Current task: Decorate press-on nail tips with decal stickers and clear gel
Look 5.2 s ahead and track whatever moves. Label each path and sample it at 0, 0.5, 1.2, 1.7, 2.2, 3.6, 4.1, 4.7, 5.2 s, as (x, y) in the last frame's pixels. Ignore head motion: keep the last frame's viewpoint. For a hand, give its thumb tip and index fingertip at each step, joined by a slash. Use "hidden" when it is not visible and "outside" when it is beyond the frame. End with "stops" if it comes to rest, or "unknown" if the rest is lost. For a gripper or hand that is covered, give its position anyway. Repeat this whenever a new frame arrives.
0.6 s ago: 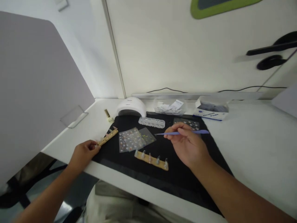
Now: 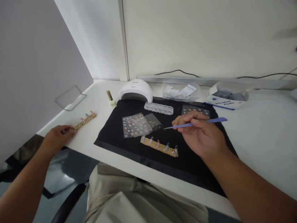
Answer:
purple tweezers: (196, 124) (185, 128) (181, 125) (176, 122) (173, 123) (172, 124) (173, 124) (174, 126) (174, 127)
wooden nail tip stand with translucent tips: (159, 147) (159, 147) (165, 153) (161, 146) (157, 137) stops
left hand: (74, 130)/(71, 129) (130, 148)/(133, 139) (149, 141)/(154, 139) (150, 138)/(155, 139) (148, 136)/(150, 138) (147, 137)/(148, 140) stops
right hand: (187, 117)/(186, 120) (178, 124)/(175, 128) (174, 123)/(170, 128) (173, 121)/(168, 125) (171, 123)/(167, 126) (170, 123)/(166, 126) (170, 125)/(166, 128) (172, 127)/(164, 129) (173, 128)/(166, 130)

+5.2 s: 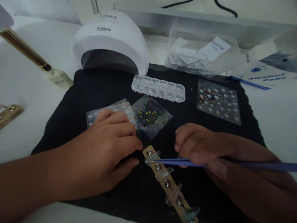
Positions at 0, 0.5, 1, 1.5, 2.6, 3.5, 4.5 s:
purple tweezers: (225, 164) (222, 164) (226, 164) (226, 164) (229, 164) (239, 148) (257, 143)
left hand: (136, 152)/(135, 159) (137, 151)/(137, 158) (132, 157)/(140, 164) (133, 157)/(142, 162) (132, 168)/(144, 177) (136, 164)/(149, 170) (129, 160)/(151, 165)
right hand: (216, 160)/(196, 168) (207, 158)/(191, 165) (215, 166)/(195, 169) (213, 159)/(191, 167) (212, 160)/(190, 165) (225, 135)/(211, 140) (230, 129)/(221, 136)

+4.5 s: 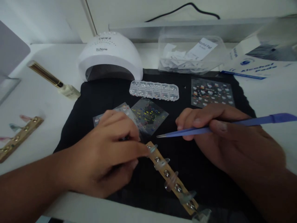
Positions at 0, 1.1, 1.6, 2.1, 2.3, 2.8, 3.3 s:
purple tweezers: (225, 126) (263, 113) (261, 115) (265, 111) (261, 107) (282, 121) hidden
clear sticker sheet with colorful letter decals: (148, 116) (148, 116) (148, 116) (148, 116) (148, 116) (157, 117) (175, 119)
right hand: (207, 118)/(199, 125) (241, 98)/(225, 109) (237, 100)/(222, 111) (238, 93)/(233, 100) (233, 92)/(233, 99) (257, 101)/(236, 115) unknown

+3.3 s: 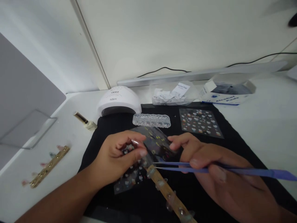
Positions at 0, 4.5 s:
clear sticker sheet with colorful letter decals: (155, 144) (162, 160)
left hand: (145, 150)/(146, 141) (157, 183)/(160, 178)

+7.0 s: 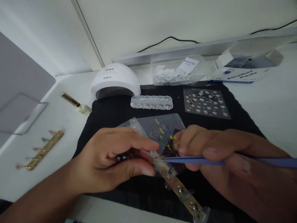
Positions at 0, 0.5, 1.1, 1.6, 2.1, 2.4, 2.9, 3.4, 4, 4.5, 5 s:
purple tweezers: (230, 162) (232, 159) (237, 153) (235, 153) (238, 152) (239, 151) (243, 148) (215, 142) (197, 141) (198, 141) (198, 134)
wooden nail tip stand with translucent tips: (180, 189) (180, 189) (180, 189) (180, 189) (180, 189) (180, 189) (180, 189) (180, 189) (172, 185) (173, 182) (173, 179)
clear sticker sheet with colorful letter decals: (162, 139) (161, 138) (161, 137) (160, 134) (160, 133) (160, 133) (149, 121) stops
left hand: (160, 174)/(166, 153) (159, 173)/(164, 151) (157, 174)/(163, 148) (155, 175)/(164, 144) (151, 169)/(162, 141) (151, 172)/(162, 142) (140, 141)/(142, 123) (124, 130)/(128, 110) (144, 152)/(150, 151) (148, 148)/(150, 147) (144, 149)/(151, 152)
right hand: (230, 153)/(213, 159) (237, 146)/(217, 155) (243, 142)/(226, 151) (234, 142)/(226, 150) (231, 140)/(215, 149) (227, 142)/(215, 147) (225, 140)/(209, 145) (187, 142)/(185, 147) (177, 142)/(177, 148) (181, 143)/(180, 148) (180, 137)/(181, 143)

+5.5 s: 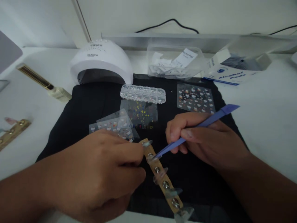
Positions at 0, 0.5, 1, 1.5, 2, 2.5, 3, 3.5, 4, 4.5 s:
purple tweezers: (196, 129) (197, 129) (196, 129) (195, 129) (194, 129) (196, 128) (199, 123) (210, 115) (206, 114) (205, 113)
left hand: (129, 176)/(129, 191) (129, 173)/(133, 189) (133, 172)/(139, 184) (131, 169)/(152, 171) (132, 168)/(153, 170) (133, 167)/(154, 169) (134, 165)/(150, 165) (114, 118)/(116, 114) (128, 121)/(127, 101) (129, 124)/(134, 96)
right hand: (174, 133)/(174, 139) (174, 133)/(173, 139) (173, 134)/(172, 140) (172, 134)/(171, 140) (172, 134)/(171, 140) (173, 133)/(171, 138) (181, 122)/(179, 129) (199, 103)/(197, 113) (187, 106)/(183, 115) (188, 106)/(184, 115)

